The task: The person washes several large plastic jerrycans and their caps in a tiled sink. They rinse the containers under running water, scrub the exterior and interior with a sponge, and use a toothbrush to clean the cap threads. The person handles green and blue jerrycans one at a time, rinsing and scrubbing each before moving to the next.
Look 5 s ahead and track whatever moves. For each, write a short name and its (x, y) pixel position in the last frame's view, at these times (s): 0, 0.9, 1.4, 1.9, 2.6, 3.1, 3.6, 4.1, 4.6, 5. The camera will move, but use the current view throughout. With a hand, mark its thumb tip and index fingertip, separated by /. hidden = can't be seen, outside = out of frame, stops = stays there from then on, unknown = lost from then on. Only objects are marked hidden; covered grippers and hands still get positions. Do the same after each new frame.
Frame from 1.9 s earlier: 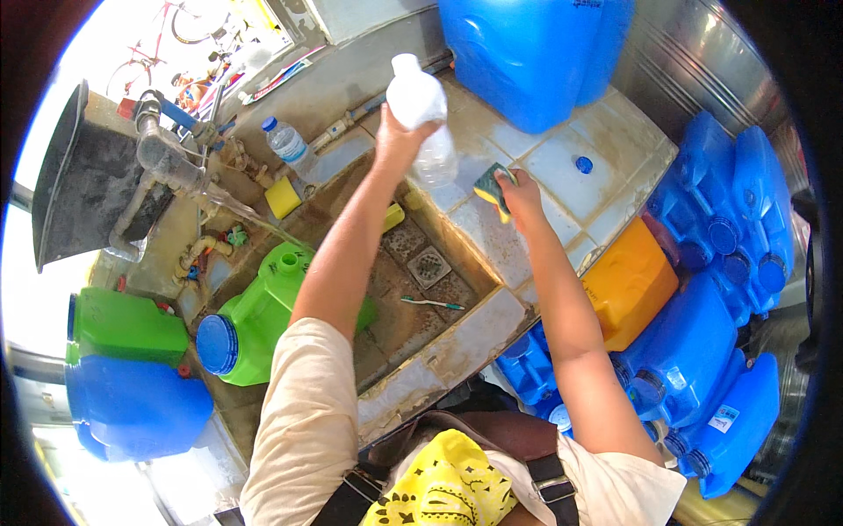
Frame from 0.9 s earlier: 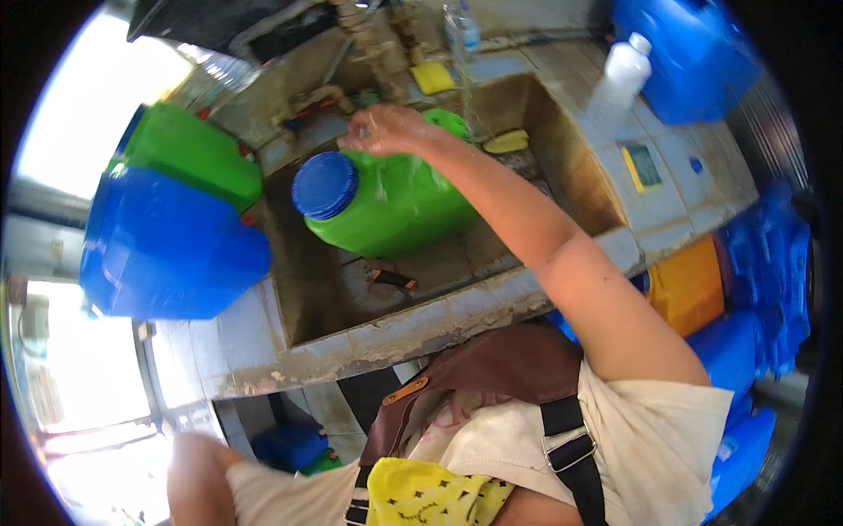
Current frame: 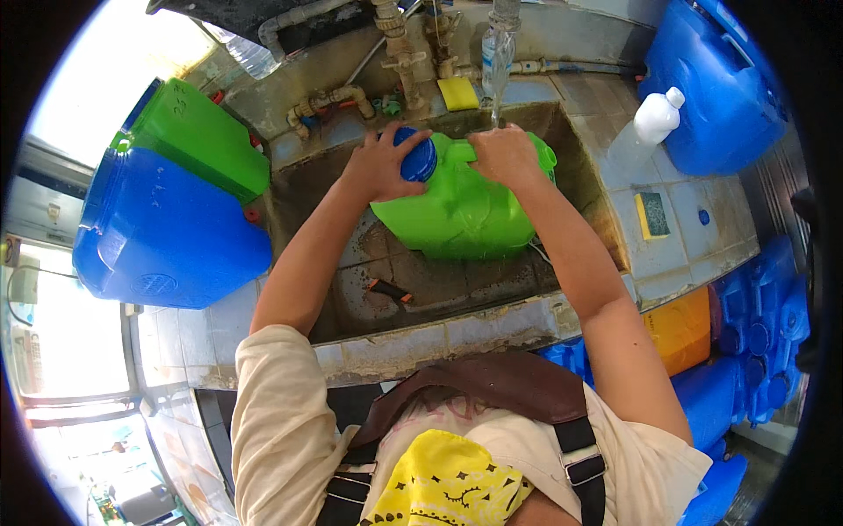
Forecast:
green plastic jerrycan: (461, 201) (453, 207) (449, 198) (469, 195) (481, 181) (459, 202) (437, 211) (400, 188) stops
large blue screw cap: (412, 154) (401, 174) (395, 191) (412, 183) (394, 191) (389, 166) (376, 163) (481, 259) (497, 172) (531, 215)
yellow and green sponge: (652, 214) (652, 214) (652, 214) (652, 214) (652, 214) (652, 214) (652, 214) (652, 214) (590, 235) (525, 218)
left hand: (424, 188)/(425, 134) (519, 209)/(515, 183) (535, 202)/(536, 182) (419, 221)/(412, 143) (432, 211)/(343, 184) (400, 209)/(345, 156) (411, 161)/(377, 131) (461, 233)/(460, 219) (480, 157)/(483, 154) (505, 208)/(507, 196)
right hand: (473, 164)/(481, 151) (407, 204)/(381, 176) (421, 215)/(374, 179) (428, 139)/(441, 137) (366, 217)/(375, 149) (422, 192)/(399, 157) (436, 180)/(436, 147) (582, 172)/(590, 167) (586, 236)/(591, 229) (523, 215)/(535, 192)

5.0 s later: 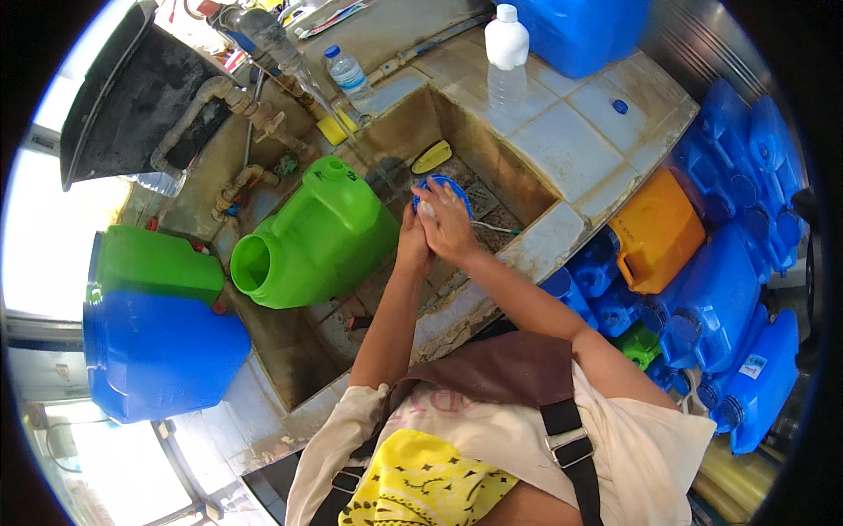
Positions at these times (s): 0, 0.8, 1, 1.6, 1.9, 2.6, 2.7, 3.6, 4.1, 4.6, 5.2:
green plastic jerrycan: (316, 237) (316, 237) (316, 237) (319, 241) (322, 265) (320, 288) (318, 290) (376, 218) (358, 248) (357, 272) (367, 261)
large blue screw cap: (443, 199) (436, 201) (428, 196) (590, 116) (461, 176) (398, 201) (398, 201) hidden hidden hidden hidden
yellow and green sponge: (432, 205) (457, 159) (448, 227) (492, 183) (513, 164) (330, 262) (338, 265) (395, 179) (347, 195) (336, 241) (393, 239)
left hand: (416, 204)/(416, 193) (406, 196)/(417, 191) (399, 193)/(418, 191) (323, 214)/(306, 200) (341, 264)/(325, 252) (342, 290)/(333, 284) (344, 291)/(337, 285) (402, 123)/(392, 140) (309, 153)/(342, 150) (269, 196)/(307, 173) (393, 184)/(390, 205)
right hand: (433, 203)/(434, 176) (457, 165)/(444, 158) (442, 185)/(422, 186) (580, 119)/(594, 113) (507, 167)/(516, 155) (329, 261)/(331, 259) (338, 260)/(336, 259) (397, 189)/(380, 166) (360, 212)/(349, 197) (355, 259)/(357, 238) (403, 250)/(385, 244)

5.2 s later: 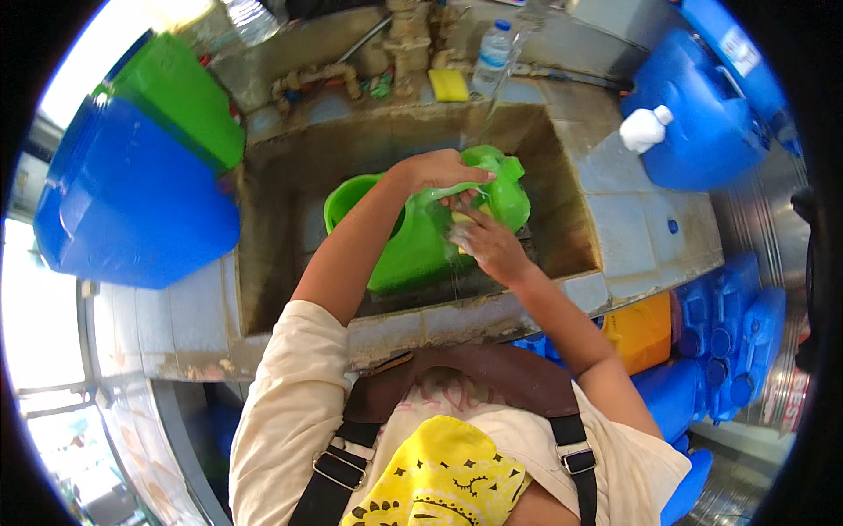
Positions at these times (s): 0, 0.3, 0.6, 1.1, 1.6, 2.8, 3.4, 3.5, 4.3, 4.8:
green plastic jerrycan: (428, 226) (466, 205) (488, 183) (477, 187) (427, 202) (455, 181) (445, 181) (433, 188) (375, 250) (372, 251)
yellow and green sponge: (469, 222) (549, 248) (557, 250) (561, 188) (400, 145) (541, 179) (520, 161) (507, 160) (468, 200) (466, 214)
left hand: (489, 173)/(467, 187) (508, 117)/(494, 134) (495, 104)/(497, 125) (456, 130)/(472, 133) (392, 178)/(384, 136) (445, 139)/(431, 126) (418, 137)/(399, 131) (387, 146)/(365, 141) (264, 242)/(267, 238) (265, 233)/(267, 232)
right hand: (462, 235)/(452, 221) (548, 234)/(546, 227) (563, 233)/(560, 227) (545, 186)/(552, 168) (396, 155)/(407, 155) (542, 180)/(552, 172) (508, 156)/(514, 146) (501, 154)/(501, 156) (450, 196)/(452, 201) (457, 213)/(465, 216)

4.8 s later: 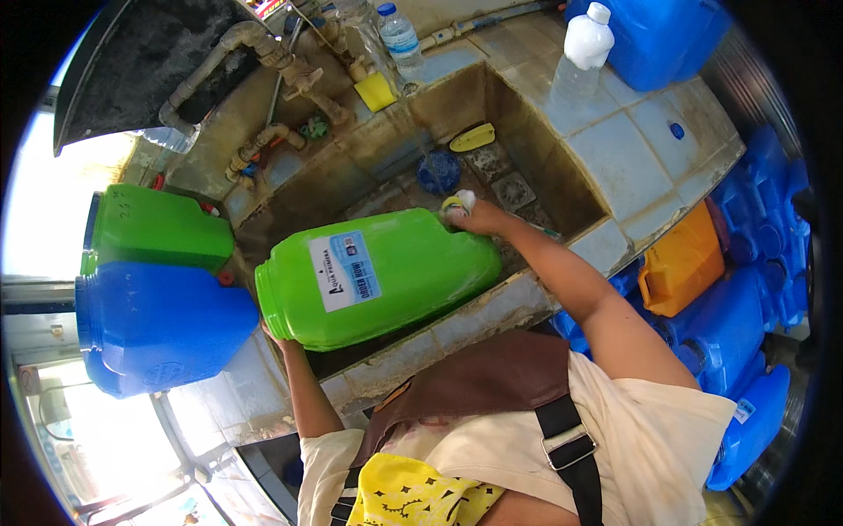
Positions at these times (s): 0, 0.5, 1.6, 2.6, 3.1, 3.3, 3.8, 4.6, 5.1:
green plastic jerrycan: (379, 277) (396, 264) (418, 183) (432, 169) (422, 173) (425, 174) (424, 179) (388, 251) (379, 253)
yellow and green sponge: (457, 205) (486, 205) (451, 193) (382, 166) (428, 176) (435, 169) (532, 203) (353, 211) (312, 203)
left hand: (281, 299)/(283, 296) (295, 284)/(289, 286) (389, 166)/(370, 168) (330, 130)/(383, 126) (344, 119)/(385, 112) (406, 101)/(414, 106) (436, 161)/(409, 146) (360, 236)/(326, 224) (314, 261)/(303, 245)
right hand: (445, 210)/(458, 206) (468, 209)/(491, 209) (440, 187)/(444, 161) (371, 177)/(369, 161) (413, 155)/(408, 160) (410, 142)/(403, 146) (529, 179)/(524, 191) (360, 241)/(357, 227) (313, 216)/(309, 208)

